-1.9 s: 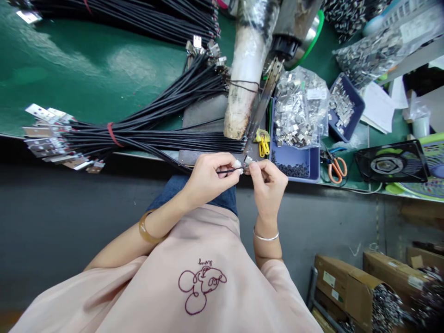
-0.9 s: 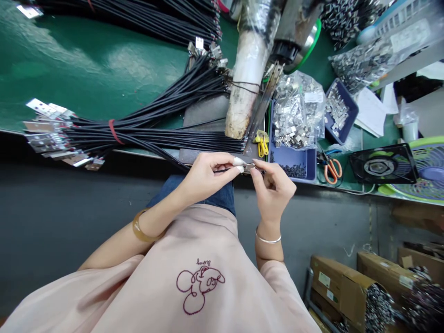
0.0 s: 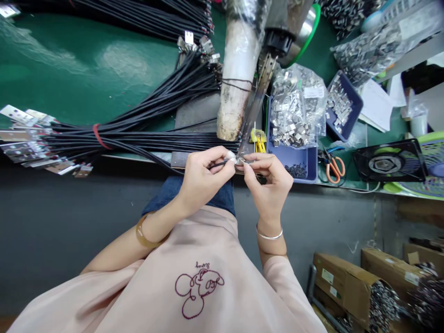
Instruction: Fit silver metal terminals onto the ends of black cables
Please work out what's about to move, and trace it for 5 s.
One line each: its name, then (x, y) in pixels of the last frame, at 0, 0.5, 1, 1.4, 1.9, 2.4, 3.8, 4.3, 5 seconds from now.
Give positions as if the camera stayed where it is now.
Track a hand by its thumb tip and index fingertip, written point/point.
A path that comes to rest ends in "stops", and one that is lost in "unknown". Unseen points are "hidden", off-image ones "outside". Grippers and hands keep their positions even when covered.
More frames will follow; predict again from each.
black cable: (160, 161) (159, 160) (159, 162) (148, 162) (148, 162) hidden hidden hidden hidden
black cable: hidden hidden hidden hidden (147, 148) (158, 158) stops
silver metal terminal: (241, 161) (239, 164) (226, 178) (216, 187) (216, 187) (216, 187) (216, 187) (216, 187) hidden
silver metal terminal: hidden hidden hidden hidden (289, 165) (247, 166) (241, 159) stops
thin solder wire: (255, 135) (255, 138) (294, 155) (281, 153) (265, 150) (250, 147) (258, 144) (254, 141) (254, 139)
left hand: (232, 163)/(232, 169) (231, 163)/(231, 170) (232, 184)/(234, 187) (219, 150)/(222, 151) (217, 156)/(217, 161) (233, 171)/(235, 174) (231, 163)/(231, 171) (233, 159)/(236, 165) (230, 162)/(231, 169)
right hand: (246, 166)/(246, 170) (244, 164)/(243, 170) (299, 169)/(304, 162) (276, 142)/(277, 146) (291, 164)/(295, 171) (252, 171)/(250, 172) (243, 171)/(240, 175) (241, 170)/(237, 176) (244, 169)/(242, 172)

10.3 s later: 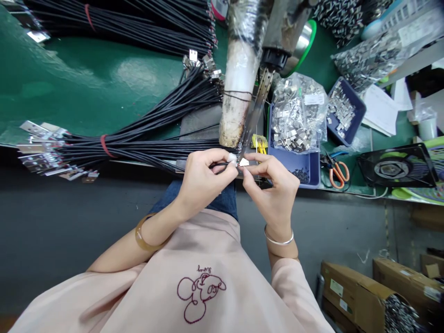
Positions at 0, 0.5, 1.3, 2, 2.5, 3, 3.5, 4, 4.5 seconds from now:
black cable: (164, 161) (164, 161) (165, 161) (165, 164) (161, 166) (157, 167) (159, 166) (164, 167) (166, 167)
silver metal terminal: (244, 162) (244, 165) (243, 165) (246, 176) (242, 172) (238, 180) (243, 186) (241, 166) (241, 167)
left hand: (232, 166)/(236, 171) (233, 168)/(238, 172) (233, 166)/(237, 171) (235, 175)/(242, 178) (230, 179)/(228, 184) (225, 182)/(226, 185) (231, 186)/(231, 195) (233, 175)/(230, 175) (233, 176)/(229, 178)
right hand: (246, 170)/(245, 177) (244, 170)/(243, 177) (244, 170)/(243, 178) (252, 169)/(255, 174) (250, 179)/(250, 176) (274, 174)/(268, 179) (274, 164)/(275, 163) (257, 173)/(260, 173) (245, 174)/(245, 172)

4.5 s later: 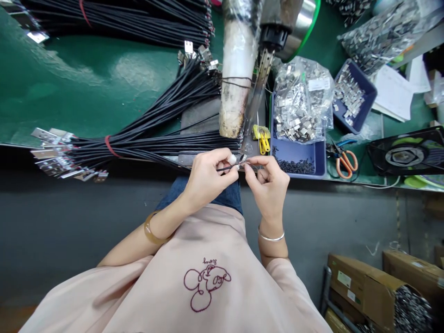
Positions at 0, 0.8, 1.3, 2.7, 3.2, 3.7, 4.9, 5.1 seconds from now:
black cable: (168, 161) (162, 160) (166, 160) (168, 159) (167, 159) (167, 161) (158, 164) (158, 164)
silver metal terminal: (243, 159) (246, 163) (243, 160) (241, 158) (243, 159) hidden (220, 188) (220, 188)
left hand: (235, 169)/(231, 171) (235, 167)/(232, 170) (238, 163)/(237, 165) (238, 158)/(234, 163) (240, 160)/(237, 164) (229, 189)/(229, 195) (234, 171)/(223, 185) (235, 166)/(231, 165)
right hand: (247, 166)/(247, 164) (272, 166)/(266, 163) (248, 164)/(249, 166) (245, 156)/(245, 162) (249, 162)/(251, 168) unknown

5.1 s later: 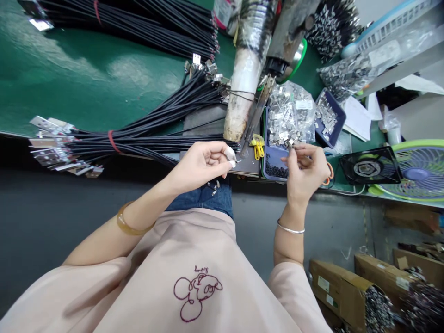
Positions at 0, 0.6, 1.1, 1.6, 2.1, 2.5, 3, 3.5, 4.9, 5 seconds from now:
silver metal terminal: (291, 145) (248, 165) (247, 166) (251, 162) (248, 163) (245, 160) stops
left hand: (236, 167)/(232, 166) (238, 169)/(235, 173) (238, 166)/(239, 168) (237, 169)/(239, 166) (234, 171)/(232, 175) (235, 165)/(232, 172) (236, 159)/(231, 168) (236, 162)/(234, 168) (236, 163)/(241, 166) (236, 163)/(239, 167)
right hand: (291, 150)/(292, 156) (252, 168)/(250, 168) (253, 171)/(254, 172) (255, 169)/(256, 169) (252, 169)/(254, 169) (247, 170)/(247, 168) (245, 166)/(244, 170) (244, 168)/(242, 171) (246, 167)/(246, 170) (246, 167)/(247, 171)

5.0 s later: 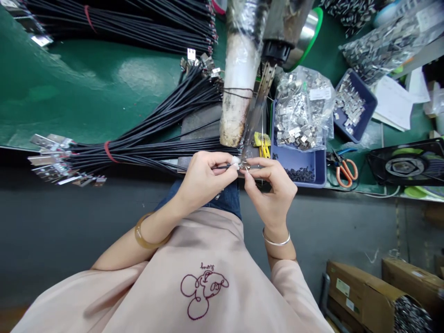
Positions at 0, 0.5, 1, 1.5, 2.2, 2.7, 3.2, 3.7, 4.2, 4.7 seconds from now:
silver metal terminal: (244, 166) (241, 166) (243, 166) (249, 177) (243, 174) (245, 170) (245, 163) stops
left hand: (236, 170)/(240, 173) (235, 170)/(237, 173) (236, 168)/(234, 172) (233, 176)/(236, 181) (231, 184)/(232, 184) (231, 174)/(227, 184) (230, 175)/(229, 174) stops
right hand: (247, 174)/(247, 179) (245, 171)/(244, 177) (244, 172)/(243, 178) (250, 179)/(252, 181) (263, 173)/(262, 177) (285, 156)/(286, 159) (248, 169)/(242, 174) (244, 169)/(240, 178) stops

